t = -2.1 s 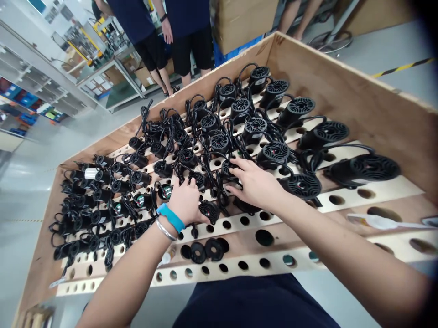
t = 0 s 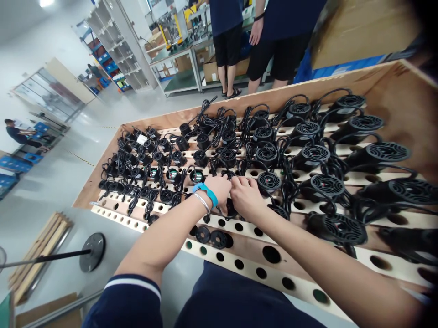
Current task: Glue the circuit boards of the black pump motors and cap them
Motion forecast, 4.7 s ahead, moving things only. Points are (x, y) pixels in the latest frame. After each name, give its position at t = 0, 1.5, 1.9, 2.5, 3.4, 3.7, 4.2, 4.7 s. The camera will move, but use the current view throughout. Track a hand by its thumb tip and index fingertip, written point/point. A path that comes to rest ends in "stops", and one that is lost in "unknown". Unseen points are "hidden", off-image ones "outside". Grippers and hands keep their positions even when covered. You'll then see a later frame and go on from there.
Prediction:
white glue bottle with long nozzle: hidden hidden (226, 216) (236, 204) (217, 196) (216, 194) stops
left hand: (225, 209)/(228, 187) (185, 224)/(184, 223) (176, 180)/(181, 173) (192, 166)/(198, 164) stops
right hand: (233, 192)/(229, 189) (181, 227)/(179, 220) (202, 210)/(202, 208) (211, 185)/(218, 187) (200, 181)/(209, 180) stops

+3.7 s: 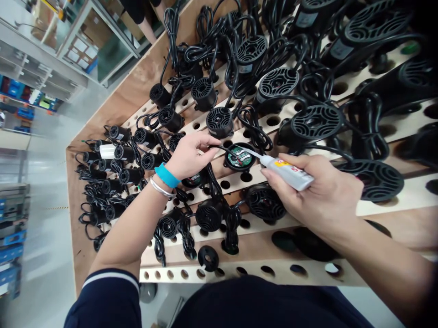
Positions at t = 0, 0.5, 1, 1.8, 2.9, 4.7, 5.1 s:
white glue bottle with long nozzle: (287, 172) (284, 171) (283, 172) (285, 171) (336, 198) hidden hidden
left hand: (216, 150)/(223, 148) (218, 151)/(223, 149) (221, 153)/(222, 147) (221, 155)/(221, 147) (218, 155)/(220, 145) (295, 305)/(271, 272) (312, 322)/(293, 273)
right hand: (262, 172)/(277, 159) (260, 173)/(273, 160) (257, 173)/(269, 162) (258, 172)/(274, 163) (308, 194)/(301, 180) unknown

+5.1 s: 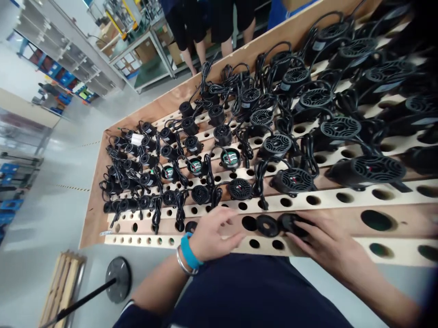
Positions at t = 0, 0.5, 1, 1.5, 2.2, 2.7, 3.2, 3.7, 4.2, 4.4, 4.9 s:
round black motor cap: (292, 224) (242, 192) (237, 205) (255, 221) (239, 170) (242, 167) (237, 161) (237, 156) stops
left hand: (247, 238)/(244, 215) (261, 225)/(247, 199) (270, 227)/(231, 192) (287, 242)/(247, 209) (253, 174)/(231, 166) (256, 170)/(235, 170) (252, 164)/(233, 167) (249, 159)/(230, 159) (243, 166)/(228, 159) (245, 163)/(230, 158) (245, 161)/(230, 158)
right hand: (293, 238)/(292, 228) (248, 200)/(254, 210) (227, 167)/(235, 175) (212, 153)/(216, 154) (222, 148)/(222, 149) (225, 149)/(226, 145) (227, 149)/(228, 144) stops

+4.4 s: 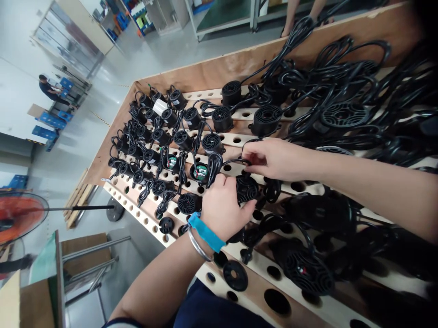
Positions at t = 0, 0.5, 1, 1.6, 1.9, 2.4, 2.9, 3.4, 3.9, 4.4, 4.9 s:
round black motor cap: (245, 190) (247, 187) (248, 186) (250, 186) (251, 184) (243, 182) (240, 183) (239, 182) (235, 180) (242, 181) (241, 182)
left hand: (253, 201)/(240, 184) (256, 199)/(241, 182) (257, 198)/(240, 183) (257, 201)/(239, 182) (259, 199)/(240, 181) (249, 237)/(239, 181) (237, 248)/(239, 181) (225, 255)/(237, 183) (222, 250)/(237, 184) (229, 247)/(240, 185) (233, 242)/(242, 187)
right hand: (244, 170)/(247, 166) (245, 170)/(251, 167) (244, 170)/(250, 167) (243, 183)/(254, 188) (240, 183)/(256, 190) (248, 182)/(268, 197) (240, 190)/(267, 201) (237, 185)/(262, 192) unknown

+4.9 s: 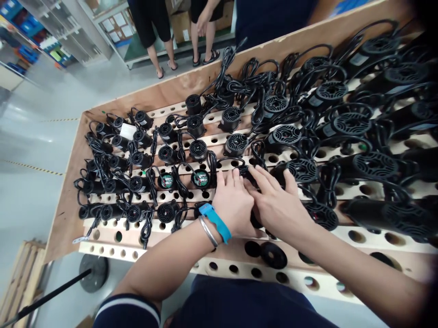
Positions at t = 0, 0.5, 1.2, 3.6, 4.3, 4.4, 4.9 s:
white glue bottle with long nozzle: outside outside outside hidden (219, 197) stops
left hand: (269, 231)/(246, 178) (235, 244)/(230, 184) (267, 237)/(248, 174) (183, 172)/(192, 166) (184, 171)/(188, 173) stops
right hand: (254, 196)/(244, 181) (263, 196)/(245, 181) (262, 200)/(242, 178) unknown

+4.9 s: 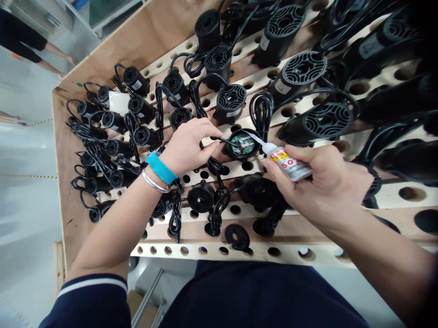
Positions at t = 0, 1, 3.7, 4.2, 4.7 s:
round black motor cap: hidden hidden (376, 231) (420, 278) (306, 251)
left hand: (217, 143)/(222, 140) (221, 144)/(222, 141) outside unknown

